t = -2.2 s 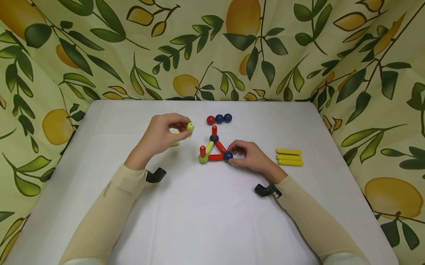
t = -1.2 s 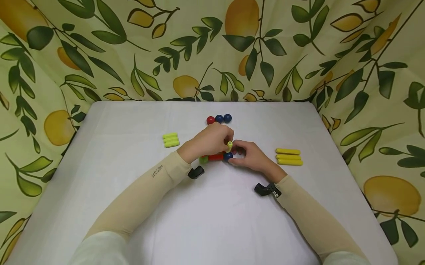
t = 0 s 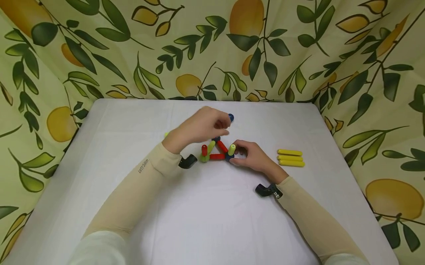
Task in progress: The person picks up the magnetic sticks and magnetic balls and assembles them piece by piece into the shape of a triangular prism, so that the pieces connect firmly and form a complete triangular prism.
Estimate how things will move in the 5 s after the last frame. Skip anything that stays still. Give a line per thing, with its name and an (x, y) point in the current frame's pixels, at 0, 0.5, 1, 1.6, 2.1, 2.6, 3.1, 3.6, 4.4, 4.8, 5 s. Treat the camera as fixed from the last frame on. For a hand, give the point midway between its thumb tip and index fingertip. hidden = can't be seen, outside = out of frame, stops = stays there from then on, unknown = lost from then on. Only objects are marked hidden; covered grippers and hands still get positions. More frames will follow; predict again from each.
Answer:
left hand: (229, 132) (214, 109) (216, 118) (216, 114) (217, 112) (219, 121) (220, 122) (203, 126) (206, 158) stops
right hand: (233, 158) (232, 158) (232, 158) (232, 157) (232, 157) (232, 157) (232, 157) (236, 148) (233, 115) stops

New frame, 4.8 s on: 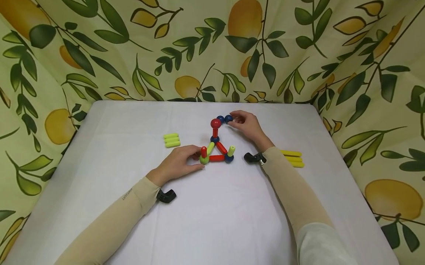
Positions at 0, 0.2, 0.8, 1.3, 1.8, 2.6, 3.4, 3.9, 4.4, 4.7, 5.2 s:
blue magnetic ball: (228, 119) (228, 119) (232, 118) (235, 130) (235, 144) stops
blue magnetic ball: (220, 119) (220, 119) (220, 119) (220, 119) (220, 119) (220, 119) (220, 119) (220, 119) (224, 119) (229, 111) (213, 125)
right hand: (231, 118) (231, 118) (235, 117) (238, 130) (237, 145) (237, 142) (227, 114) (223, 120) (226, 119) (231, 111) (216, 125)

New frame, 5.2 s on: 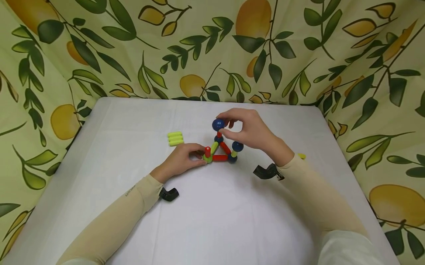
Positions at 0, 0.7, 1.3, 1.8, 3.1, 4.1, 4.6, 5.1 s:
blue magnetic ball: (218, 125) (208, 146) stops
long yellow magnetic stick: (300, 167) (300, 167) (300, 167) (300, 167) (291, 164) (293, 168) (287, 171) (281, 156)
left hand: (209, 159) (209, 159) (208, 159) (179, 130) (208, 157) stops
right hand: (221, 125) (211, 148) (250, 121) (242, 145) (297, 172) (298, 171) (292, 174) (284, 159)

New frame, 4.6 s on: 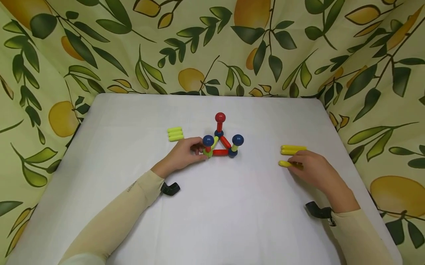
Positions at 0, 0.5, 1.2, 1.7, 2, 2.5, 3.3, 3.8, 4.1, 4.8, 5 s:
long yellow magnetic stick: (288, 165) (282, 150) (247, 114) (221, 128) (222, 140) (221, 144) (221, 146) stops
left hand: (208, 155) (208, 155) (208, 155) (208, 155) (208, 155) (208, 154) (208, 154) (208, 154) (198, 138) (174, 127) (175, 126)
right hand: (293, 168) (285, 153) (250, 114) (222, 129) (221, 141) (223, 147) (221, 148) (225, 143) (242, 138) (237, 156) (237, 155)

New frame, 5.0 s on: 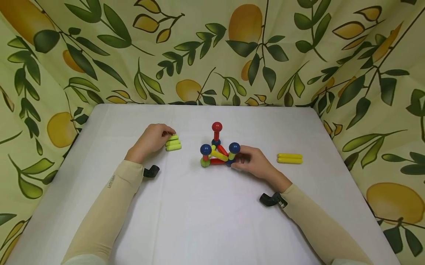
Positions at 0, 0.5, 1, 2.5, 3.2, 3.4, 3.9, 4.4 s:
short lime-green magnetic stick: (231, 156) (231, 156) (231, 156) (231, 156) (231, 158) (227, 159) (212, 159) (203, 156)
red magnetic ball: (217, 127) (217, 127) (217, 127) (217, 127) (223, 126) (230, 127) (236, 135) (233, 143)
blue magnetic ball: (234, 148) (234, 148) (234, 148) (234, 148) (233, 149) (229, 151) (214, 151) (204, 148)
blue magnetic ball: (206, 149) (206, 149) (206, 149) hidden (205, 145) (205, 138) (208, 129) (211, 126)
short lime-green magnetic stick: (173, 138) (172, 138) (187, 130) (222, 149) (219, 147) (217, 144) (211, 139) (208, 136)
left hand: (172, 135) (172, 136) (186, 132) (222, 144) (208, 159) (207, 152) (208, 141) (211, 138)
right hand: (233, 162) (233, 162) (233, 162) (233, 161) (233, 163) (230, 164) (220, 171) (211, 171)

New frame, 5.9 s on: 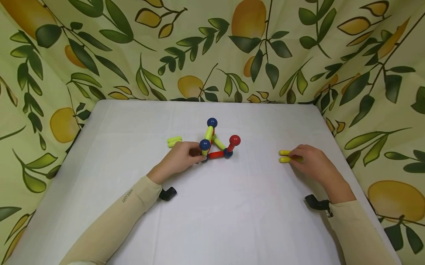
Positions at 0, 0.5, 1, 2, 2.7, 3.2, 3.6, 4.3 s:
long yellow magnetic stick: (288, 160) (288, 161) (281, 141) (223, 128) (218, 145) stops
left hand: (207, 158) (206, 158) (205, 157) (204, 156) (204, 157) (204, 157) (204, 156) (200, 149)
right hand: (294, 162) (294, 163) (284, 144) (226, 128) (220, 147) (218, 149) (215, 146) (240, 130)

